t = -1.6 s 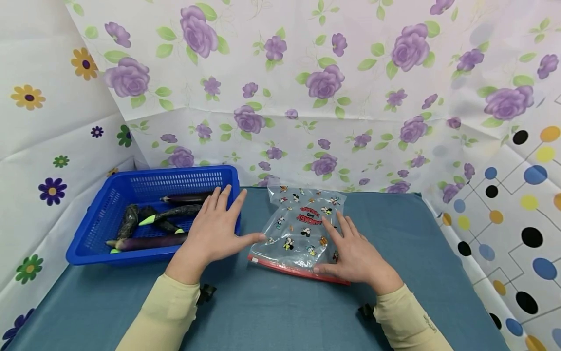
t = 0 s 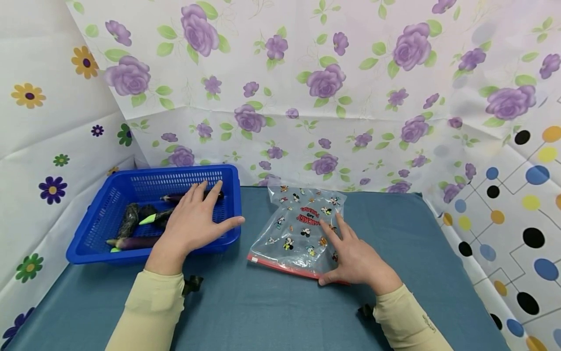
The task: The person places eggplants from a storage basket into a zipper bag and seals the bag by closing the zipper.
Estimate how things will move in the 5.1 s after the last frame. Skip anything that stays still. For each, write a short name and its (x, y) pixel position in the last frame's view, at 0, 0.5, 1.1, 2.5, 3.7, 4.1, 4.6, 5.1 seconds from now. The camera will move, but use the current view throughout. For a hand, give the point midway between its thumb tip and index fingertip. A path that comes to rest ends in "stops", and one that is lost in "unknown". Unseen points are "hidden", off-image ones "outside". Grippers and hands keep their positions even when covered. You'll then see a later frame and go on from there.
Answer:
left hand: (230, 198) (223, 198) (209, 204) (186, 210) (177, 210) (171, 211) (164, 214) (157, 214)

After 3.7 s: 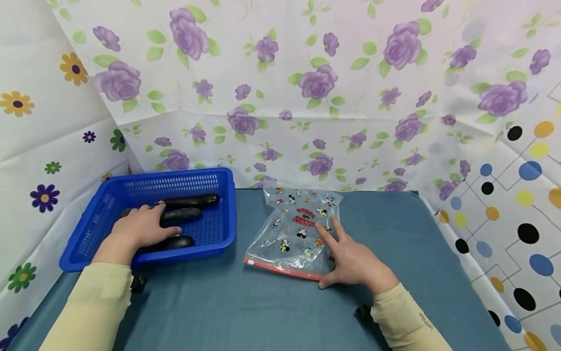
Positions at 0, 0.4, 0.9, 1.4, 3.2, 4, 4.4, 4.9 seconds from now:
dark green mottled eggplant: (122, 219) hidden hidden hidden (125, 227) (131, 213) (132, 209) (138, 203)
left hand: (171, 214) (166, 215) (159, 218) (152, 219) (135, 222) (135, 210) (136, 206) (140, 198)

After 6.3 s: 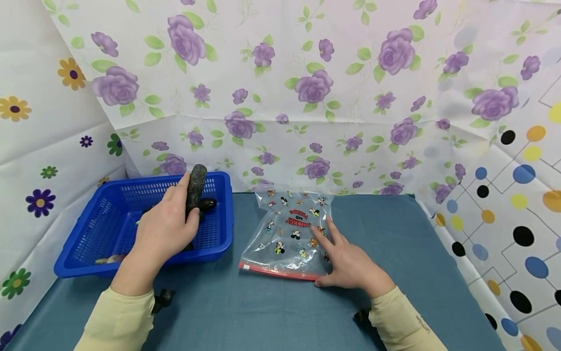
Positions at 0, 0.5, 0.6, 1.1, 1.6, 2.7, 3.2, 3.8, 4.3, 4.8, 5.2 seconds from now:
dark green mottled eggplant: (189, 196) (199, 198) (201, 198) (207, 202) (212, 204) (215, 206) (215, 206) (218, 207) (220, 209) (224, 212) (233, 219)
clear cartoon-print bag with red zipper: (290, 234) (291, 234) (291, 234) (291, 231) (289, 228) (285, 226) stops
left hand: (192, 190) (202, 193) (203, 193) (209, 196) (215, 198) (218, 200) (218, 200) (221, 201) (222, 203) (228, 204) (238, 210)

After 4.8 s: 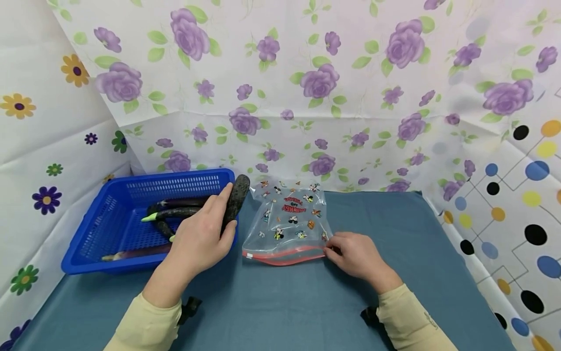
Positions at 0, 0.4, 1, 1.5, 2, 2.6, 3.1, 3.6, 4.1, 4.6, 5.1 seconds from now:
dark green mottled eggplant: (229, 210) (238, 216) (253, 227) (269, 244) (280, 261) (279, 271) (276, 275) (274, 274) (272, 272) stops
left hand: (232, 202) (242, 208) (257, 218) (273, 233) (286, 251) (288, 261) (287, 268) (280, 266) (276, 265) stops

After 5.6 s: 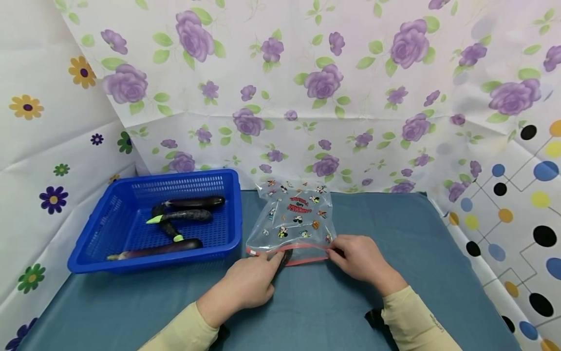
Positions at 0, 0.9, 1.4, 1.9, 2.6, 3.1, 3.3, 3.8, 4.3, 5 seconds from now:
dark green mottled eggplant: (274, 270) (275, 263) (275, 261) (276, 253) (276, 247) (277, 245) (277, 245) (277, 242) stops
left hand: (275, 266) (272, 264) (268, 268) (268, 262) (267, 262) (265, 260) (264, 261) (263, 262) (263, 256) (263, 262)

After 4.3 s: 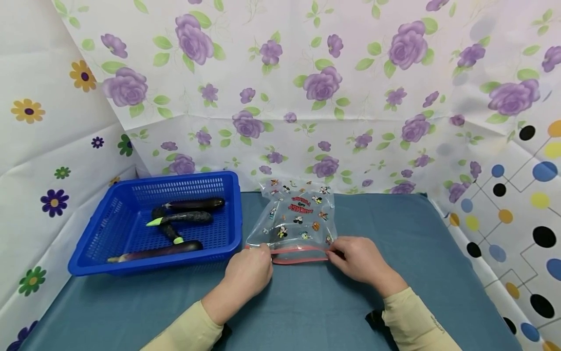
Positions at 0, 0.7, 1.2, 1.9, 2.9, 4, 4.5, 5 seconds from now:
left hand: (263, 258) (263, 263) (264, 263) (264, 261) (272, 263) (267, 227) (240, 210) (223, 207)

